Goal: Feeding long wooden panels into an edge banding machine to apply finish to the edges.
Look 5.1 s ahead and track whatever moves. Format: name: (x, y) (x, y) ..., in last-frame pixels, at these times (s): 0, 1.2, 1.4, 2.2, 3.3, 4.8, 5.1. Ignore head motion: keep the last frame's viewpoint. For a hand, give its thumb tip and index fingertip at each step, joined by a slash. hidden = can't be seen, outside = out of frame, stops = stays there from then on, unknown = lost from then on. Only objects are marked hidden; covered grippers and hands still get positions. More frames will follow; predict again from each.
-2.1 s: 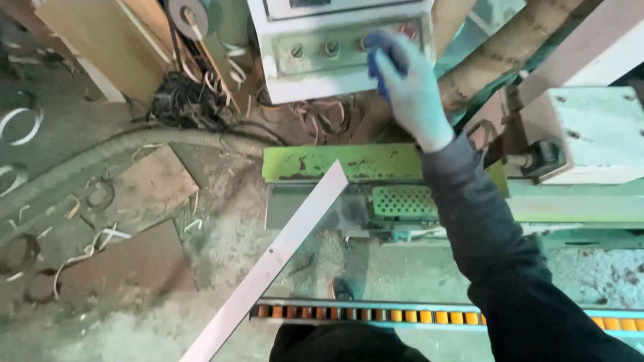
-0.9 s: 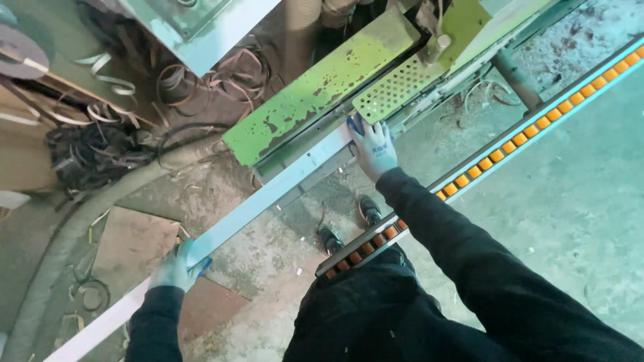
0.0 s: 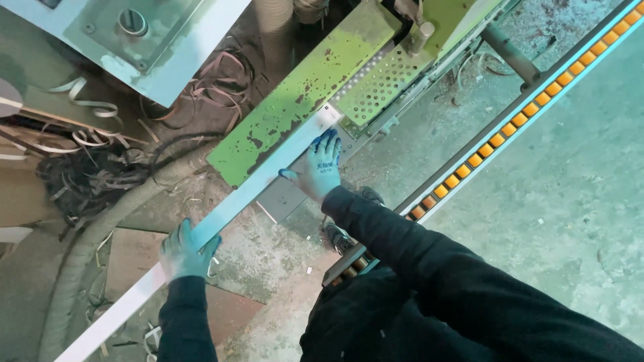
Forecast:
long narrow white wooden panel: (209, 227) (229, 210) (238, 204) (268, 172) (309, 127) hidden hidden
left hand: (221, 237)/(187, 218) (219, 238)/(204, 238) (237, 221)/(224, 225) (259, 200)/(251, 198) (290, 264)/(284, 258) (506, 154)/(495, 112) (575, 85)/(581, 46)
right hand: (280, 176)/(317, 135) (313, 161)/(334, 131) (279, 216)/(291, 175) (321, 157)/(341, 128) (319, 153)/(350, 116) (637, 243)/(633, 238) outside

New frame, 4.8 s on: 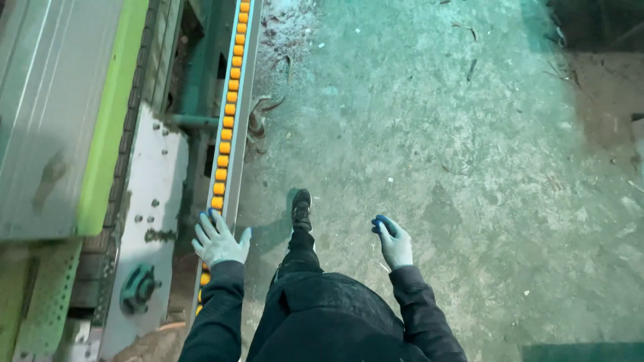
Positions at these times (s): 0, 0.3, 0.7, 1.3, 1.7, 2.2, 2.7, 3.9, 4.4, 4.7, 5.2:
left hand: (251, 231)/(213, 212) (254, 146)/(232, 121) (260, 56)/(254, 31) outside outside outside outside outside unknown
right hand: (376, 221)/(376, 215) (371, 132)/(372, 130) (365, 65)/(367, 65) outside outside outside outside outside outside outside outside

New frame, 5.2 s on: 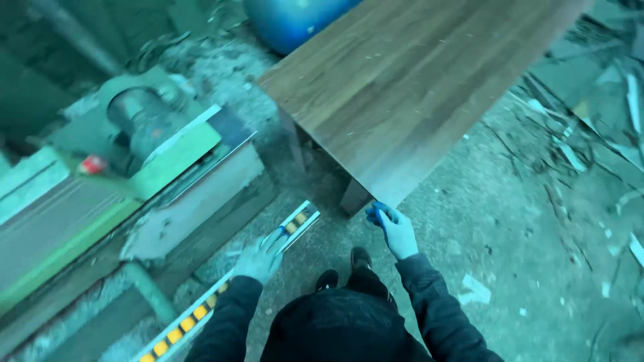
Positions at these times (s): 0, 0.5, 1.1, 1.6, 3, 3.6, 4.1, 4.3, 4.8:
long narrow white wooden panel: hidden hidden hidden (194, 78) (194, 78) (194, 78) (220, 56) (209, 64) (225, 49)
left hand: (283, 254)/(288, 238) (297, 239)/(273, 224) (256, 256)/(242, 255) (225, 271)/(217, 280) (212, 277)/(213, 291) (210, 278)/(214, 290) (235, 265)/(224, 269) (257, 266)/(237, 267) (285, 307)/(267, 315)
right hand: (377, 210)/(373, 203) (348, 150)/(348, 128) (340, 123)/(340, 104) (338, 118)/(341, 101) (338, 115)/(342, 99) (334, 112)/(339, 95) (247, 110)/(232, 80) (244, 109)/(221, 88) (259, 94)/(248, 80)

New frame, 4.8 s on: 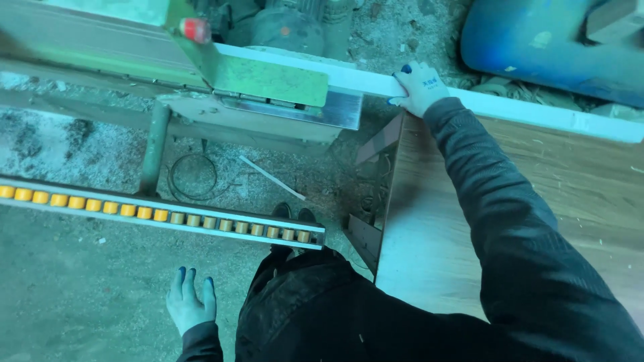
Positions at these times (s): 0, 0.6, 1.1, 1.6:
long narrow white wooden panel: (392, 87) (504, 124) (436, 223) outside
left hand: (208, 279)/(191, 268) (212, 270)/(197, 262) (234, 270)/(225, 255) (175, 310)/(199, 315)
right hand: (388, 102)/(396, 78) (458, 135)/(461, 107) (406, 205)/(411, 182) (241, 315)/(230, 283)

